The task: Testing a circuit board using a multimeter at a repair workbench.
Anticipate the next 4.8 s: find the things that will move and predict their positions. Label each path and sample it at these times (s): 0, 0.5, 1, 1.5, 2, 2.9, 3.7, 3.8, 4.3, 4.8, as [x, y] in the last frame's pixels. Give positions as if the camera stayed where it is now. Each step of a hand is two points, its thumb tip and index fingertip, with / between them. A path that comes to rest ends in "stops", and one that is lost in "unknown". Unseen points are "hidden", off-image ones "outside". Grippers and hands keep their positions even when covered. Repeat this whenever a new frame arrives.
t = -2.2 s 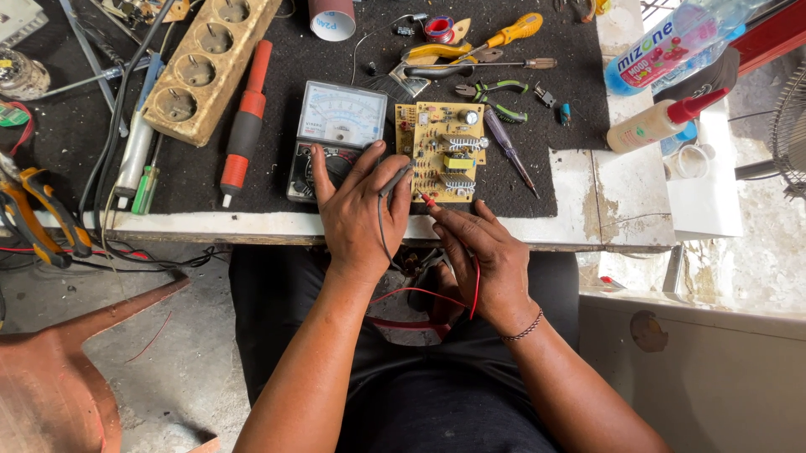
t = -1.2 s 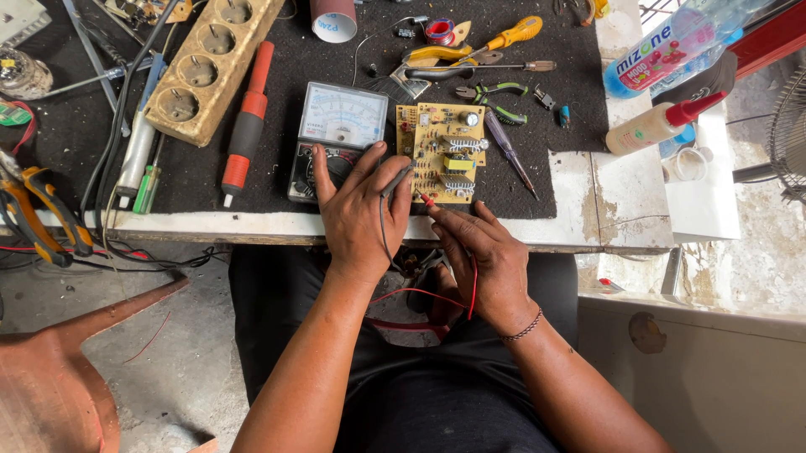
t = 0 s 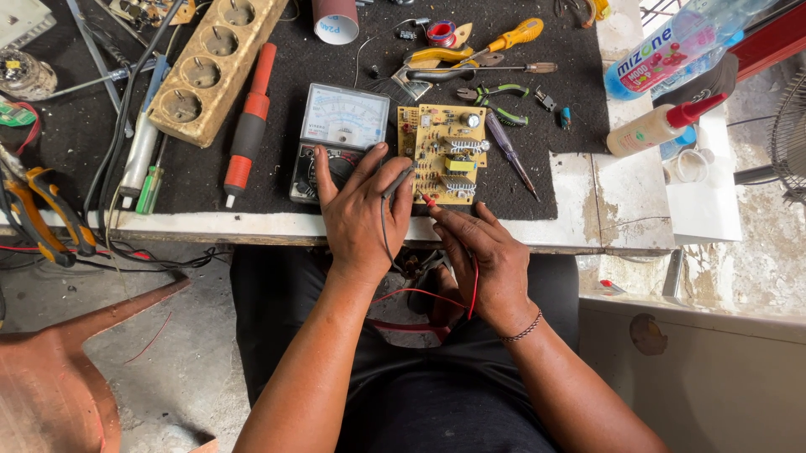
red multimeter test probe: [446, 220] [447, 221] [490, 184] [413, 180] [422, 167] [429, 167] [431, 165] [435, 165] [479, 198] [447, 196]
black multimeter test probe: [398, 181] [399, 182] [397, 180] [395, 190] [403, 190] [410, 189] [409, 191] [411, 192] [394, 178] [392, 180]
left hand: [413, 173]/[409, 164] [412, 174]/[410, 163] [410, 173]/[408, 164] [410, 194]/[406, 169] [348, 178]/[317, 176] [341, 176]/[325, 160] [397, 200]/[389, 170] [404, 193]/[398, 168] [405, 178]/[400, 165] [402, 181]/[398, 167]
right hand: [440, 229]/[434, 211] [438, 229]/[431, 210] [455, 205]/[456, 186] [397, 205]/[380, 205] [402, 196]/[390, 194] [407, 193]/[396, 192] [410, 195]/[401, 193] [410, 197]/[401, 193] [480, 212]/[467, 180] [440, 209]/[437, 183]

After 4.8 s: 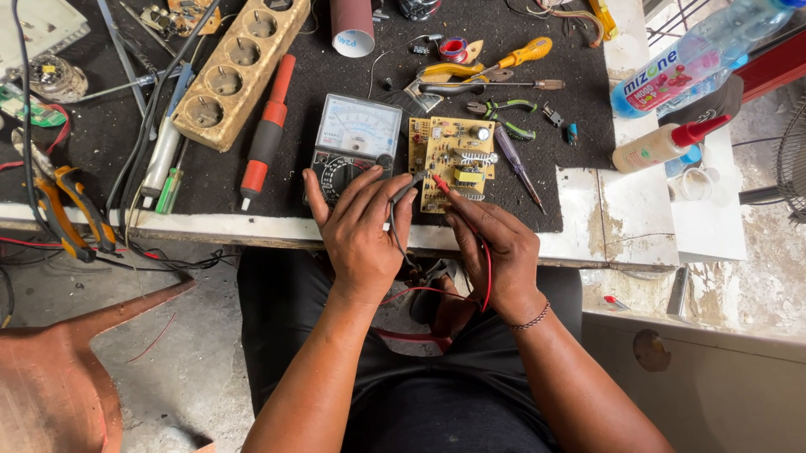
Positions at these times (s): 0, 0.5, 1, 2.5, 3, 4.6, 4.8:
red multimeter test probe: [457, 205] [456, 202] [468, 241] [460, 228] [460, 228] hidden [481, 377]
right hand: [450, 218]/[449, 193] [449, 212]/[446, 191] [465, 253]/[464, 238] [455, 241]/[456, 217] [455, 239]/[455, 218] [720, 438]/[731, 431] [472, 405]/[500, 409]

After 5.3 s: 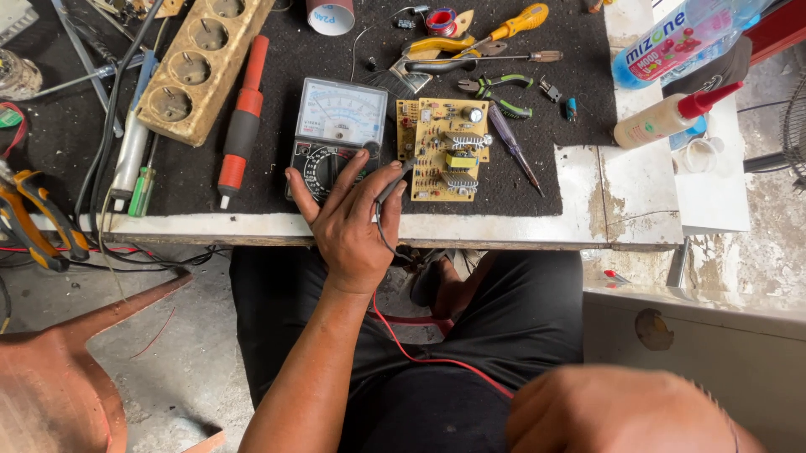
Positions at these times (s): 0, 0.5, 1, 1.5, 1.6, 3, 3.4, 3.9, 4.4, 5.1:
red multimeter test probe: [492, 279] [503, 203] [479, 192] [469, 185] [469, 182] [468, 182] [468, 182] [468, 183] [461, 183] [458, 173]
right hand: outside/[580, 450] [492, 212]/[491, 185] [472, 200]/[475, 179] [454, 184]/[457, 173] [454, 184]/[457, 173] [455, 181]/[456, 171] [455, 180]/[456, 171] [454, 183]/[455, 172] [451, 186]/[449, 172] [445, 174]/[446, 161]

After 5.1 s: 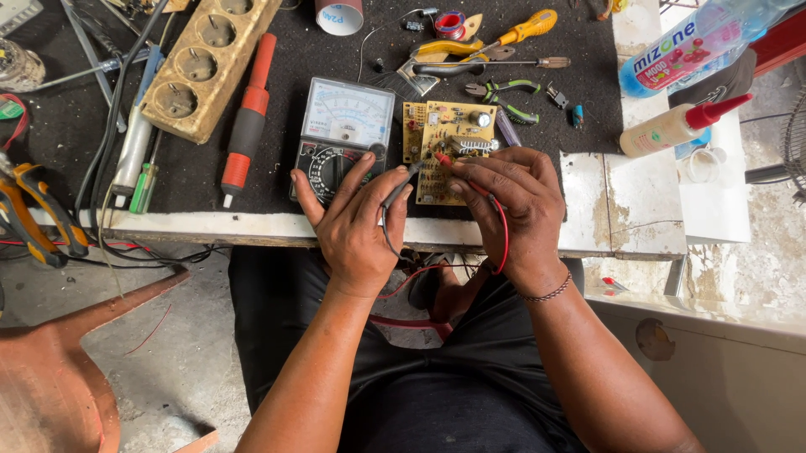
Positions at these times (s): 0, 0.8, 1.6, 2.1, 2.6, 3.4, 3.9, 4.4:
red multimeter test probe: [466, 179] [466, 176] [460, 156] [461, 149] [462, 151] [462, 152] [469, 155] [478, 176]
right hand: [452, 180]/[454, 166] [452, 176]/[454, 164] [441, 158]/[446, 147] [448, 150]/[448, 142] [447, 153]/[448, 144] [447, 153]/[449, 143] [452, 158]/[453, 147] [460, 179]/[463, 168]

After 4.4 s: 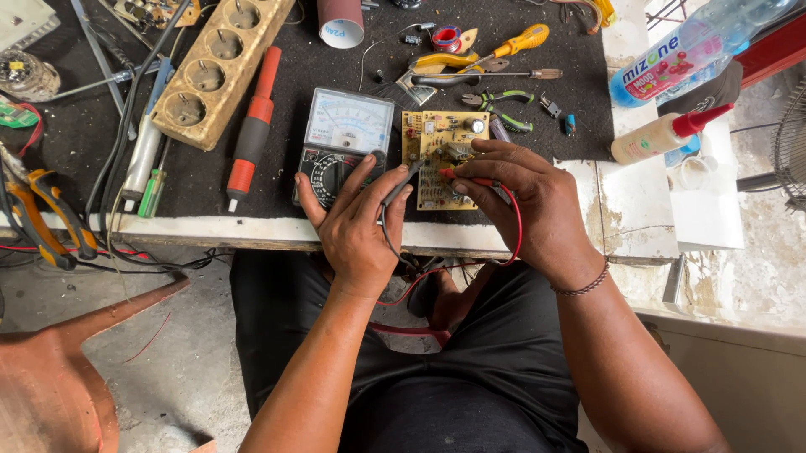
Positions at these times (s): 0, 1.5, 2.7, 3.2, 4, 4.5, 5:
red multimeter test probe: [474, 180] [460, 197] [526, 209] [524, 211] [531, 189] [503, 200] [511, 194]
black multimeter test probe: [399, 185] [399, 185] [386, 193] [400, 181] [412, 191] [406, 222] [427, 188]
left hand: [406, 188]/[406, 170] [407, 189]/[405, 173] [396, 196]/[395, 180] [414, 179]/[409, 170] [422, 185]/[422, 165] [422, 212]/[424, 203] [436, 182]/[441, 165]
right hand: [456, 183]/[459, 173] [448, 194]/[440, 189] [514, 216]/[510, 195] [505, 218]/[506, 201] [513, 200]/[511, 183] [481, 211]/[486, 194] [487, 206]/[492, 188]

